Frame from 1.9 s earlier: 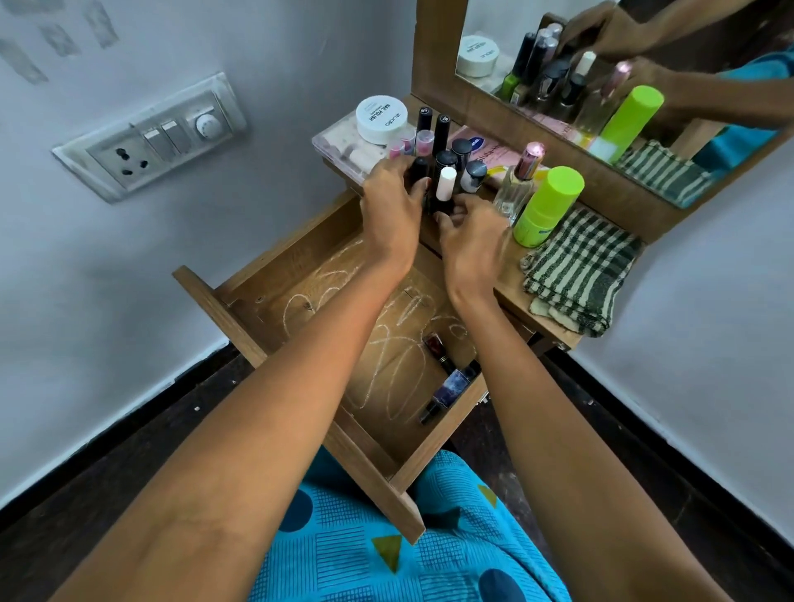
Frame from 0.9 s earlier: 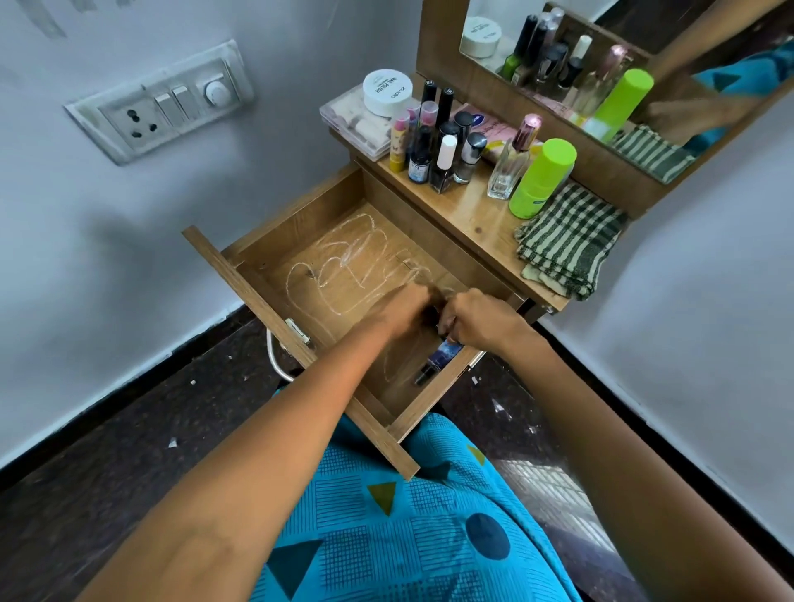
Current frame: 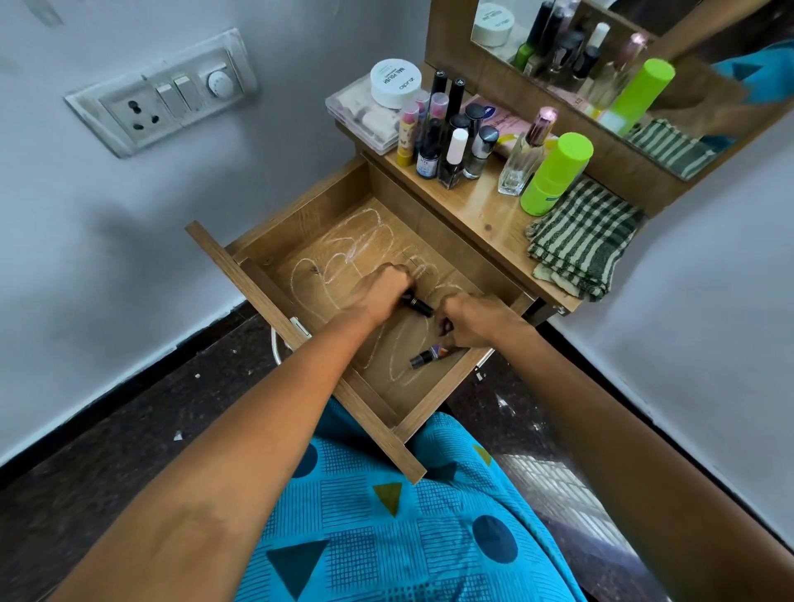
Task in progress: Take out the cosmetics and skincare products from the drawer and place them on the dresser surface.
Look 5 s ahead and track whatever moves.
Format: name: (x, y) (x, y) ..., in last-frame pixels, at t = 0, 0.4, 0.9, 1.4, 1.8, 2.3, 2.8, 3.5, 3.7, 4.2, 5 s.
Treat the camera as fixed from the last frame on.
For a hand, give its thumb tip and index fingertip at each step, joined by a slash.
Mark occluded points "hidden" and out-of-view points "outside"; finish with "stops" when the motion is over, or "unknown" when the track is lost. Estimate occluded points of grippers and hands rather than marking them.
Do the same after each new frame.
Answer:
dark red nail polish with black cap: (416, 303) (417, 303) (412, 262) (453, 180) (464, 180) stops
blue bottle with grey cap: (432, 354) (429, 347) (439, 289) (496, 177) (493, 173) (496, 166) (498, 158) stops
clear pinkish tube with black cap: (470, 337) (470, 337) (470, 337) (470, 337) (470, 337) (470, 337) (470, 337) (460, 318) (457, 312) (450, 296) (490, 188)
left hand: (399, 291)/(403, 293) (399, 293)/(407, 291) (410, 274)/(411, 253) (456, 199)/(446, 177) (460, 198)/(450, 177) (454, 204)/(448, 183) (382, 265)/(377, 231) (337, 318)/(289, 283) stops
right hand: (439, 343)/(436, 331) (444, 344)/(430, 329) (441, 311)/(441, 284) (486, 196)/(502, 179) (484, 195)/(493, 193) (489, 193)/(490, 197) (463, 266)/(465, 265) (466, 323)/(474, 295) (452, 321)/(465, 288) (439, 309)/(441, 285) (479, 190)/(489, 184)

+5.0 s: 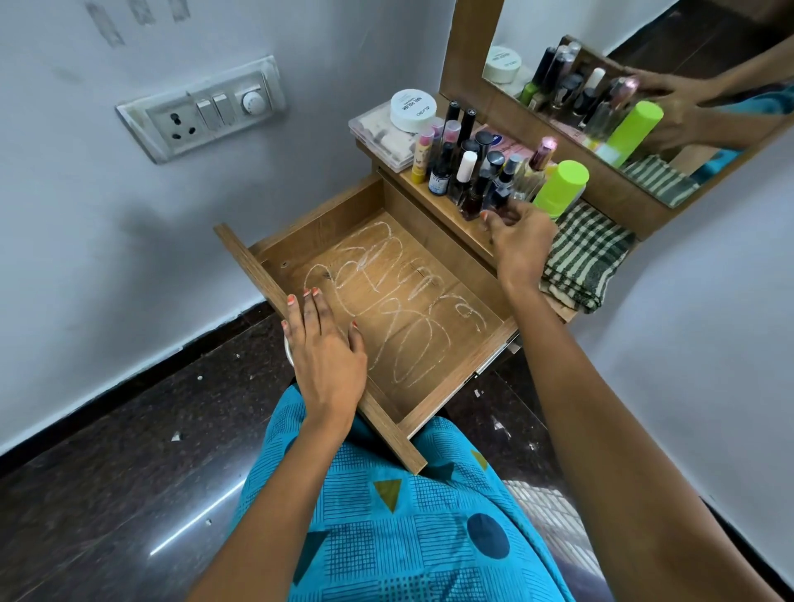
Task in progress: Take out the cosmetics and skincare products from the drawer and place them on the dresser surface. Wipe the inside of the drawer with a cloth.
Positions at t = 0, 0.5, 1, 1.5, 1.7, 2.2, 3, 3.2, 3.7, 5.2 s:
green and white checked cloth: (586, 254) (586, 254) (567, 256) (573, 253) (575, 260) (535, 307) (414, 316) (409, 308) (392, 291) (386, 236)
left hand: (349, 316)/(309, 283) (354, 318)/(309, 279) (525, 251)/(518, 221) (565, 256)/(540, 234) (567, 264)/(546, 245) (519, 299)/(512, 288) (409, 333)/(404, 316) (402, 321)/(387, 305) (348, 269)/(333, 248) (275, 255)/(232, 236)
right hand: (486, 208)/(495, 203) (495, 218)/(501, 212) (615, 234)/(603, 225) (609, 235)/(617, 221) (608, 241)/(621, 234) (553, 280)/(576, 268) (414, 287)/(415, 268) (400, 283)/(398, 263) (382, 300)/(395, 262) (359, 246)/(367, 216)

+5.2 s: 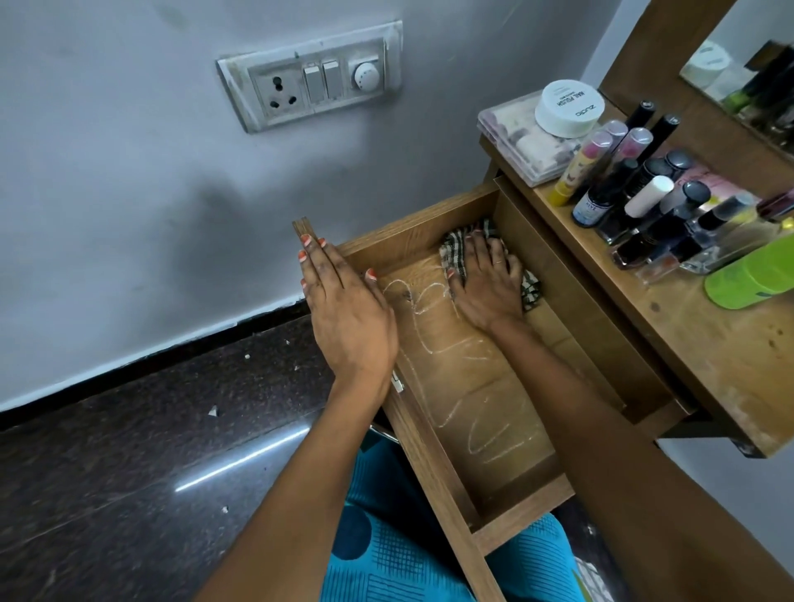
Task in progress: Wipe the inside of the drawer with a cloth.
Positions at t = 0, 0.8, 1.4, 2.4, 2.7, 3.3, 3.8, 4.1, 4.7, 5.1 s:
green and white checked cloth: (486, 261) (487, 253) (527, 313) (484, 261) (420, 296) (421, 295) (445, 349) (445, 353) (435, 288) (479, 269)
right hand: (452, 267)/(469, 232) (465, 266)/(470, 230) (506, 319)/(521, 279) (445, 260)/(459, 233) (379, 308)/(363, 273) (378, 291)/(368, 272) (419, 359)/(388, 333) (412, 353)/(386, 328) (416, 282)/(407, 258) (456, 269)/(455, 243)

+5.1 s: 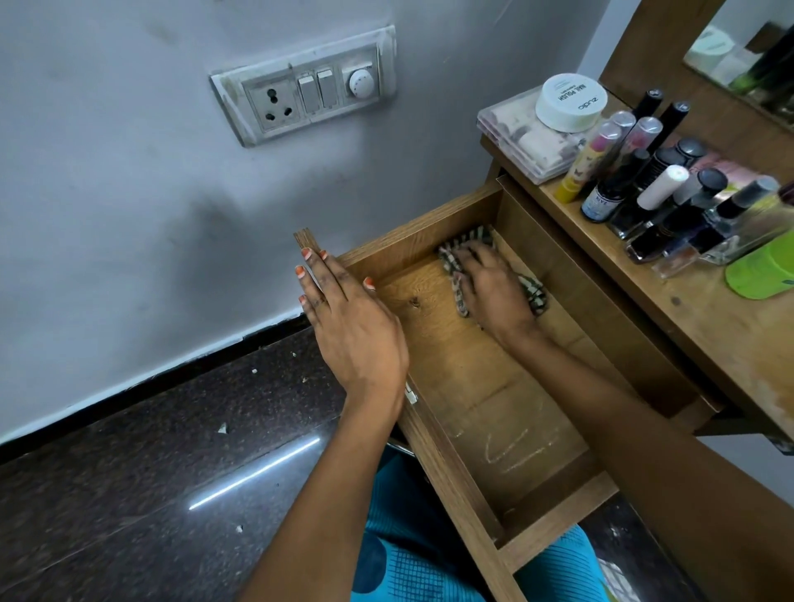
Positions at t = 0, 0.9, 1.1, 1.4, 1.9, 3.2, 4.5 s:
green and white checked cloth: (486, 271) (529, 294) (504, 263) (513, 277) (502, 261) (549, 321) (544, 387)
right hand: (463, 271)/(460, 245) (515, 287)/(516, 251) (485, 270)/(488, 230) (496, 274)/(504, 238) (483, 267)/(479, 233) (535, 342)/(528, 288) (583, 399)/(550, 341)

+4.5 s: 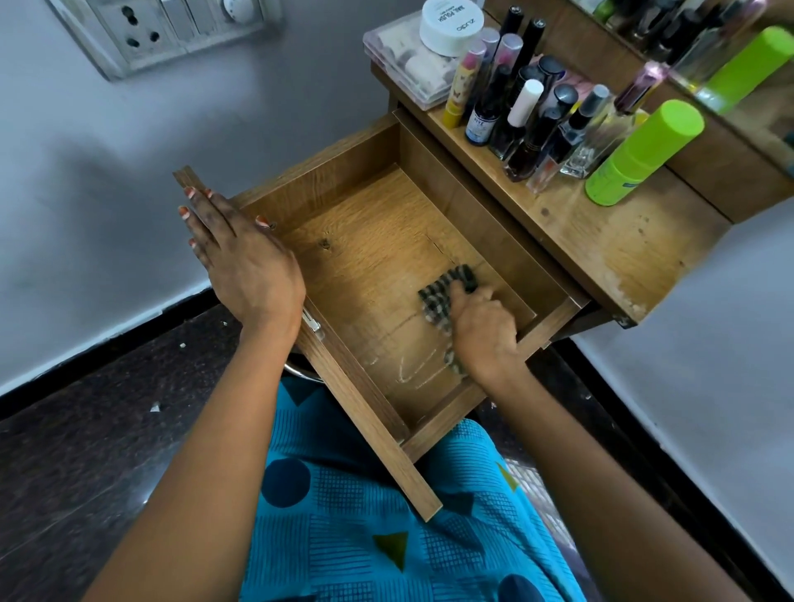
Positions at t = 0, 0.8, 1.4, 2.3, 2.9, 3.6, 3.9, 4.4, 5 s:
green and white checked cloth: (449, 308) (449, 312) (369, 335) (374, 341) (429, 244) (415, 237) (377, 259) (348, 229) (335, 252)
right hand: (481, 313)/(453, 266) (474, 322)/(458, 285) (387, 354)/(362, 335) (399, 368)/(383, 361) (440, 269)/(433, 242) (434, 259)/(415, 216) (379, 286)/(364, 241) (348, 257)/(334, 211) (279, 261)/(263, 222)

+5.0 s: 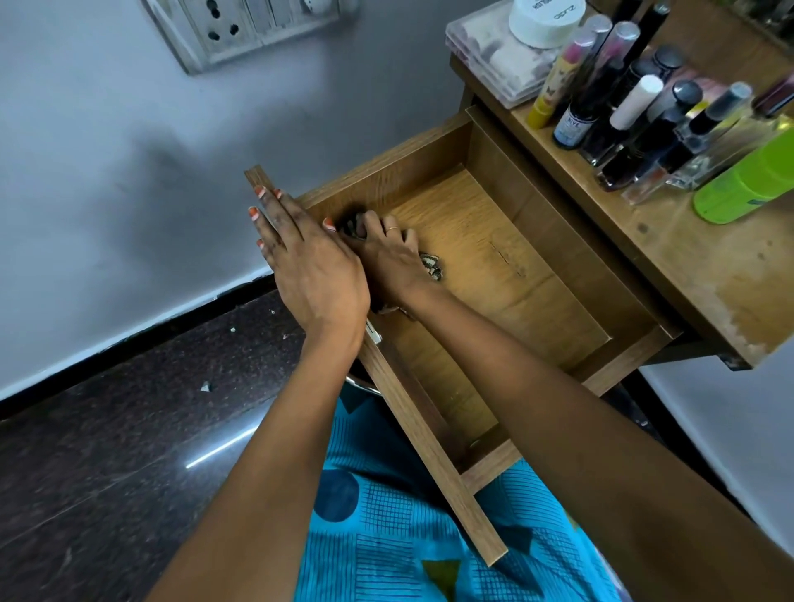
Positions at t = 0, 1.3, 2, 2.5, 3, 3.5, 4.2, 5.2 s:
green and white checked cloth: (395, 256) (494, 369) (491, 376) (524, 358) (499, 379) (527, 337) (498, 347) (478, 266)
right hand: (338, 261)/(325, 221) (477, 410)/(456, 426) (479, 409)/(453, 421) (531, 370)/(504, 380) (496, 399)/(474, 408) (559, 343)/(560, 298) (543, 345)/(551, 330) (515, 266)/(516, 244)

